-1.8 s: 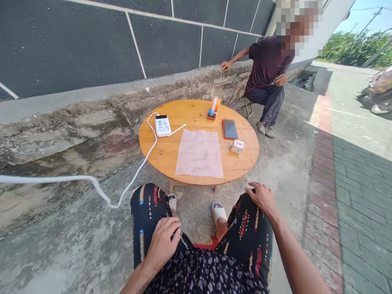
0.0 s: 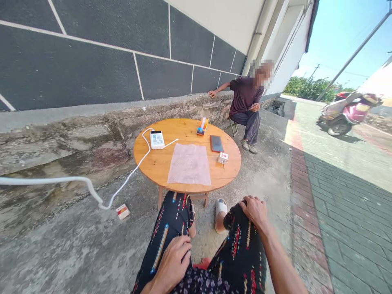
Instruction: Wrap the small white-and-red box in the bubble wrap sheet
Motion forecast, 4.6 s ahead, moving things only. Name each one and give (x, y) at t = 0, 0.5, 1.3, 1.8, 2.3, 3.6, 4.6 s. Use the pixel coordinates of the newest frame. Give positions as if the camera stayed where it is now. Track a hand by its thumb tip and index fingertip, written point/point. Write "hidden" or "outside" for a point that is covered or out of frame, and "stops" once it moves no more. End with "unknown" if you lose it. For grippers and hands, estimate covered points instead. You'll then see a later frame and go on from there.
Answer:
small white-and-red box: (223, 158) (223, 158) (223, 157) (222, 158) (194, 152) (190, 155) (189, 151)
left hand: (188, 251)/(194, 251) (183, 237)/(188, 236) (188, 170)/(191, 165) (187, 169)/(189, 164) (186, 169)/(188, 166) (185, 169)/(188, 167) (177, 168)/(181, 165)
right hand: (242, 202)/(244, 203) (222, 207)/(220, 205) (224, 160)/(229, 152) (222, 160)/(226, 155) (196, 156)/(196, 149) (194, 162)/(193, 154) (196, 175)/(192, 176)

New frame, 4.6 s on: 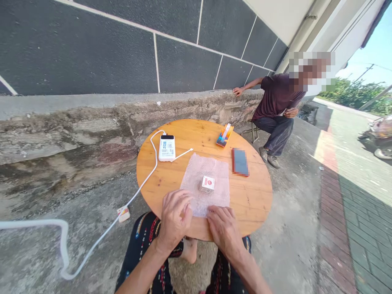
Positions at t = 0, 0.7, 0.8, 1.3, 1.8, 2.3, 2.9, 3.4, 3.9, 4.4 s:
small white-and-red box: (208, 184) (208, 184) (208, 184) (208, 197) (211, 195) (210, 193) (206, 194) stops
left hand: (187, 205)/(193, 200) (199, 205)/(203, 209) (198, 208)/(202, 211) (202, 205)/(206, 209) (204, 193)/(207, 195) (202, 191)/(206, 194) (180, 199)/(178, 201) (186, 196)/(182, 204) (188, 193)/(186, 190) (193, 190)/(191, 196)
right hand: (212, 217)/(206, 218) (219, 214)/(215, 215) (224, 209)/(221, 207) (217, 194)/(210, 192) (225, 202)/(223, 189) (221, 207)/(214, 199) (209, 202)/(202, 195) stops

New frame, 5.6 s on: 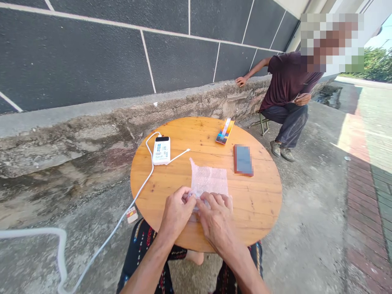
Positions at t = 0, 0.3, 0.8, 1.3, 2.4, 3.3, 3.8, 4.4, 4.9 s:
pink bubble wrap sheet: (209, 186) (210, 188) (209, 187) (208, 187) (210, 192) (208, 192) (208, 191) (204, 188) (200, 187)
left hand: (194, 195)/(194, 197) (191, 205)/(198, 196) (196, 204)/(203, 204) (197, 208)/(205, 201) (197, 207)/(202, 208) (197, 208)/(202, 209) (197, 208)/(202, 208) (197, 207)/(202, 207) (197, 208)/(204, 205)
right hand: (204, 211)/(193, 199) (204, 210)/(197, 201) (207, 211)/(200, 196) (208, 214)/(199, 198) (234, 185)/(234, 189) (221, 202)/(225, 213) (218, 205)/(219, 209) (207, 199)/(208, 202) (202, 210)/(201, 192)

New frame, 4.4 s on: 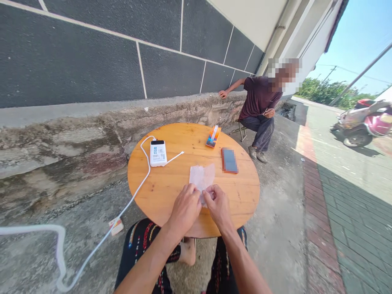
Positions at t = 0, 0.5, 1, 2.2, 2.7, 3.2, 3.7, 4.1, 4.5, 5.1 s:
left hand: (197, 198)/(201, 199) (197, 200)/(203, 196) (193, 201)/(201, 185) (194, 200)/(201, 202) (194, 200)/(201, 202) (195, 200)/(201, 202) (195, 199)/(202, 202) (196, 199)/(203, 201) (197, 201)/(205, 201) (196, 208)/(207, 200)
right hand: (205, 191)/(206, 194) (202, 200)/(200, 185) (202, 201)/(199, 185) (209, 184)/(199, 177) (203, 180)/(199, 183) (200, 181)/(196, 182) (205, 204)/(201, 187) (201, 205)/(198, 189) (202, 204)/(198, 192) (204, 204)/(200, 193)

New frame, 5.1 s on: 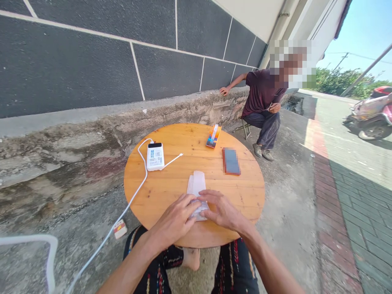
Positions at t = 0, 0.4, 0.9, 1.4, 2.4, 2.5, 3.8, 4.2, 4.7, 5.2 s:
small white-and-red box: (200, 210) (198, 210) (196, 209) (197, 208) (195, 195) (195, 194) (195, 207) (197, 207) (196, 205) (196, 193)
left hand: (193, 216)/(205, 207) (193, 210)/(202, 208) (184, 197)/(191, 193) (188, 195)/(197, 197) (182, 200)/(194, 184) (183, 201)/(193, 183) (189, 188)/(189, 195) (192, 188)/(190, 194) (189, 190)/(187, 192) (183, 185)/(185, 187)
right hand: (202, 212)/(197, 199) (201, 220)/(195, 198) (201, 215)/(195, 201) (200, 215)/(195, 201) (195, 200)/(195, 186) (195, 198)/(195, 189) (200, 216)/(195, 202) (201, 216)/(196, 203) (199, 213)/(197, 199) (196, 194)/(195, 184)

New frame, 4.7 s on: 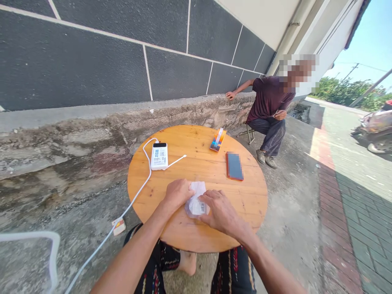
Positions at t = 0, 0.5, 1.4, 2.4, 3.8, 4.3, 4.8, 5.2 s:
small white-and-red box: (198, 207) (198, 196) (198, 201) stops
left hand: (191, 192)/(189, 194) (186, 186)/(187, 188) (195, 204)/(196, 192) (194, 205)/(196, 192) (194, 204)/(195, 191) (195, 203)/(195, 191) (190, 211)/(191, 187) (189, 207)/(190, 185)
right hand: (200, 216)/(199, 202) (198, 197)/(197, 186) (209, 184)/(207, 188) (199, 181)/(200, 183) (201, 196)/(199, 202) (216, 213)/(204, 203) (200, 213)/(206, 183) (199, 207)/(202, 186)

